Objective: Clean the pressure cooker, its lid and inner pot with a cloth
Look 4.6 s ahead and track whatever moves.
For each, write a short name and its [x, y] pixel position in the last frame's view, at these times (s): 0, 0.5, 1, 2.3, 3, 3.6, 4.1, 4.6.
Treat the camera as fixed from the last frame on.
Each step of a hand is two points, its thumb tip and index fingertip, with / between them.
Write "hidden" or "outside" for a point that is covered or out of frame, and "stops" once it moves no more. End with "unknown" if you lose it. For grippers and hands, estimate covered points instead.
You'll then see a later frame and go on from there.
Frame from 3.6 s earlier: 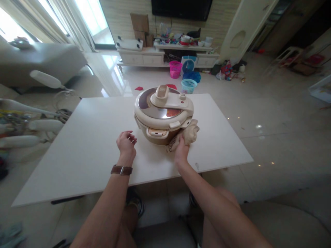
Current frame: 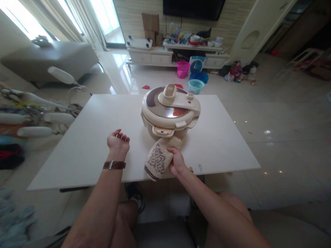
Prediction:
cream and brown pressure cooker: [170, 114] [170, 114] [170, 114] [170, 114] [170, 114] [171, 115] [167, 115] [159, 117]
beige patterned cloth: [161, 157] [205, 132] [195, 119] [176, 121] [200, 116] [202, 127] [196, 133] hidden
left hand: [121, 133]/[118, 131] [127, 133]/[125, 131] [136, 133]/[134, 131] [141, 135]/[138, 133] [154, 132]/[154, 133] [166, 137]/[169, 138] [151, 131]/[152, 136] [134, 128]/[139, 131]
right hand: [167, 149]/[164, 147] [205, 132]/[205, 129] [188, 133]/[190, 124] [165, 142]/[160, 127] [196, 128]/[198, 123] [204, 126]/[202, 121] [200, 130]/[198, 125] unknown

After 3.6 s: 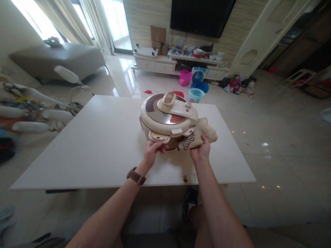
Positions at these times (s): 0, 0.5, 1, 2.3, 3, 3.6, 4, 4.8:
cream and brown pressure cooker: [169, 122] [165, 122] [157, 123] [149, 125] [169, 122] [167, 119] stops
beige patterned cloth: [199, 136] [192, 141] hidden [164, 159] [171, 155] [177, 152] [176, 150] [176, 154]
left hand: [163, 143]/[165, 145] [148, 136]/[149, 142] [132, 133]/[136, 135] [120, 123]/[125, 126] [144, 124]/[151, 122] [151, 124]/[148, 122] [142, 124]/[144, 124] [158, 153]/[174, 165]

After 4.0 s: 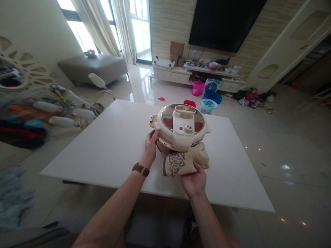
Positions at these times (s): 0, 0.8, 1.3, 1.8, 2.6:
beige patterned cloth: [186, 161] [186, 165] [171, 164] [125, 130] [170, 129]
left hand: [156, 131]/[157, 131] [167, 161]/[183, 177] [161, 158]/[169, 156] [146, 137]/[145, 132] [176, 144]/[180, 127]
right hand: [191, 161]/[190, 155] [194, 165]/[193, 159] [182, 165]/[183, 160] [196, 157]/[194, 156] [198, 157]/[196, 156]

